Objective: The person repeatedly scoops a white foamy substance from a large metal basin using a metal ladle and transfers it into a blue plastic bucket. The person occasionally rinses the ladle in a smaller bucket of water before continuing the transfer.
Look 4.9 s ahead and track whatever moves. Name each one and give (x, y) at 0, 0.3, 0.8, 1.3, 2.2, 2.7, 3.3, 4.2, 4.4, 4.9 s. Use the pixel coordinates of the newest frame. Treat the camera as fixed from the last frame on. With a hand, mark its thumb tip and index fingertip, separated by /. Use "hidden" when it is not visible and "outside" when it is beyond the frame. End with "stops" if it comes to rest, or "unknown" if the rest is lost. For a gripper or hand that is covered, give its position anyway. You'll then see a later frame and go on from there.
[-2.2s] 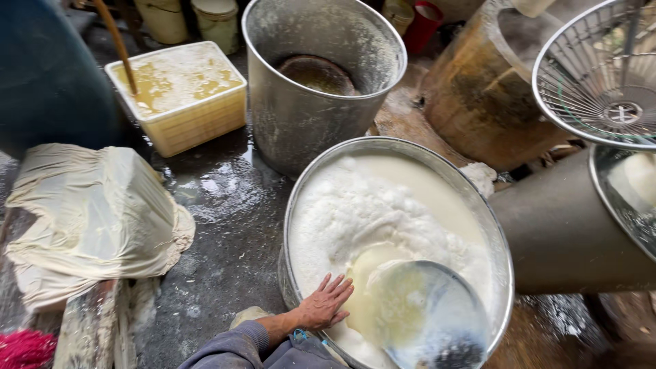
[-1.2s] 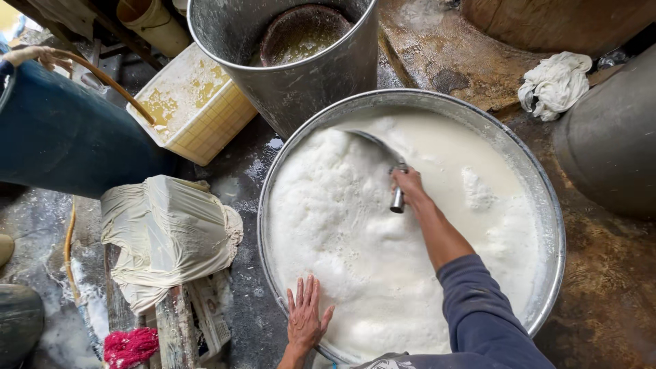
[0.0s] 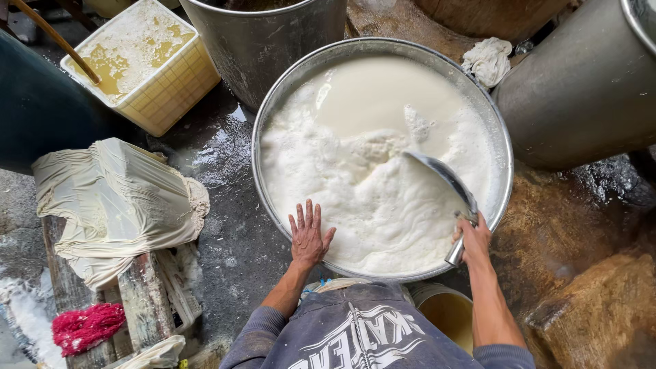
wide shallow metal ladle: (449, 182) (443, 182) (374, 101) (319, 141) (441, 181) (409, 144) (322, 108) (418, 162) (449, 178) (417, 143)
right hand: (458, 223)/(467, 209) (440, 221)/(441, 220) (385, 141)/(386, 139) (339, 160)/(344, 129) (447, 229)/(460, 215) (406, 180)/(408, 178) (346, 129)/(348, 117) (437, 192)/(454, 171) (460, 216)/(472, 200) (416, 179)/(417, 178)

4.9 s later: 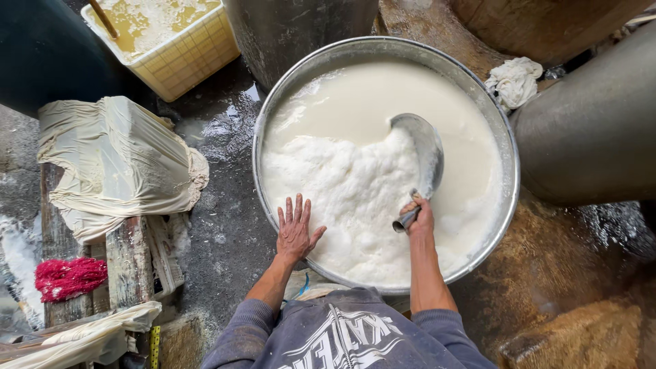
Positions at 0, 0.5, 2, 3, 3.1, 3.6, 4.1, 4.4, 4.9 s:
wide shallow metal ladle: (422, 158) (355, 95) (448, 194) (354, 98) (352, 108) (397, 150) (451, 189) (451, 194) (402, 129)
left hand: (324, 228)/(307, 200) (327, 234)/(307, 206) (332, 225)/(314, 198) (329, 231)/(310, 204) (327, 231)/(308, 204) (327, 229)/(307, 202) (337, 227)/(320, 199) stops
right hand: (416, 195)/(417, 194) (371, 129)/(373, 122) (439, 237)/(441, 233) (377, 124)/(380, 110) (374, 125)/(375, 111) (412, 164)/(421, 142) (466, 223)/(481, 203) (448, 232)/(455, 226) (408, 167)/(409, 168)

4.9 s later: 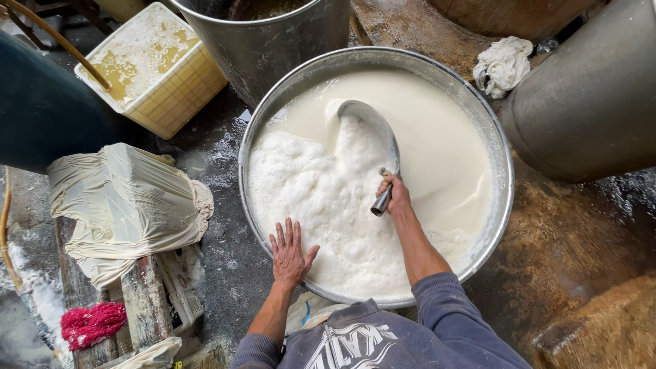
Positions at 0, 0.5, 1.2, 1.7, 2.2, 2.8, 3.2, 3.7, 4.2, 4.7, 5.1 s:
wide shallow metal ladle: (373, 137) (315, 132) (390, 180) (401, 234) (365, 284) outside outside outside outside outside (384, 257)
left hand: (317, 248)/(295, 222) (319, 251)/(295, 227) (317, 252)/(298, 224) (308, 267)/(302, 237) (304, 285)/(298, 251) outside outside outside outside (305, 266)/(304, 235) (308, 262)/(304, 231)
right hand: (385, 174)/(387, 175) (345, 146)/(347, 125) (401, 195)/(412, 172) (400, 250)/(418, 232) (376, 335)/(405, 309) outside outside outside outside outside (358, 304)/(354, 310)

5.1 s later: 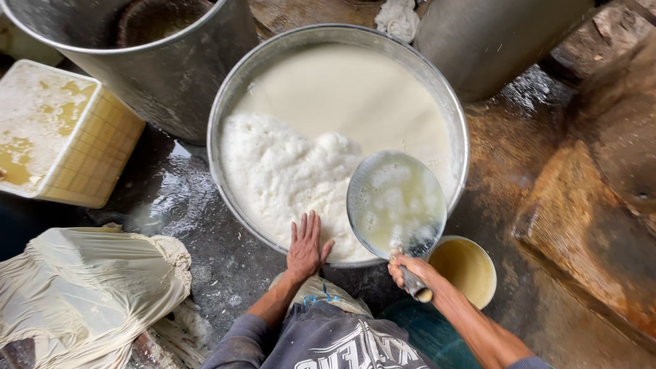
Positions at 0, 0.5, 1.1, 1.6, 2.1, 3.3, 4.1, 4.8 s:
wide shallow metal ladle: (397, 207) (410, 171) outside outside outside (387, 209) (598, 367) outside
left hand: (332, 241)/(315, 215) (337, 239)/(324, 213) outside outside outside (324, 238)/(311, 213) (457, 329)/(475, 299) outside
right hand: (393, 258)/(392, 266) (417, 214)/(416, 225) outside outside outside (388, 262)/(388, 267) (544, 368)/outside outside

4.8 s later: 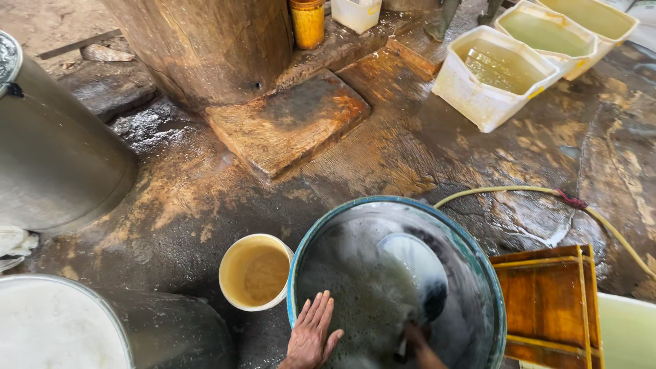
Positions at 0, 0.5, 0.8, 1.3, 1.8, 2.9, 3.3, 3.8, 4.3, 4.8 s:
wide shallow metal ladle: (410, 279) (374, 268) (357, 258) (218, 303) (99, 360) outside outside (5, 346) (8, 331) outside
left hand: (338, 332)/(328, 300) (332, 327)/(320, 296) (260, 343)/(235, 319) outside outside outside outside outside outside outside
right hand: (405, 321)/(406, 327) (381, 314)/(383, 321) (382, 310)/(389, 318) (267, 342)/(274, 352) (155, 361)/(164, 364) outside outside (56, 317)/(29, 304) (69, 319)/(70, 319) outside

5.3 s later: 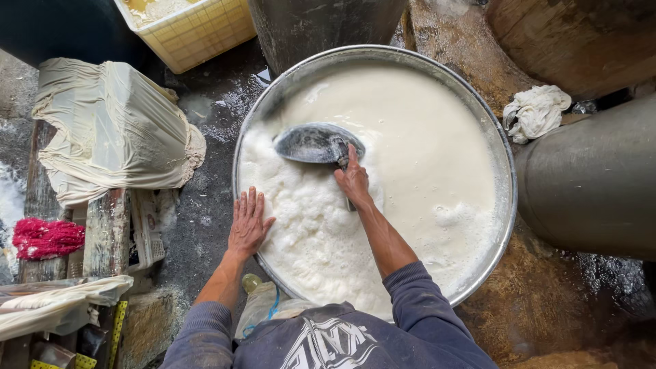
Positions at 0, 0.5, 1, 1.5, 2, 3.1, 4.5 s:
wide shallow metal ladle: (320, 146) (376, 195) (424, 236) (398, 144) (323, 106) (427, 235) (315, 139)
left hand: (275, 219)/(261, 192) (290, 224)/(277, 196) (290, 223)/(278, 196) (286, 223)/(272, 195) (288, 228)/(273, 199) (291, 222)/(278, 193) (287, 224)/(270, 196)
right hand: (338, 173)/(353, 144) (388, 227)/(412, 204) (410, 282)/(414, 276) (387, 183)/(387, 180) (343, 140)/(352, 127) (418, 284)/(438, 271) (332, 167)/(349, 143)

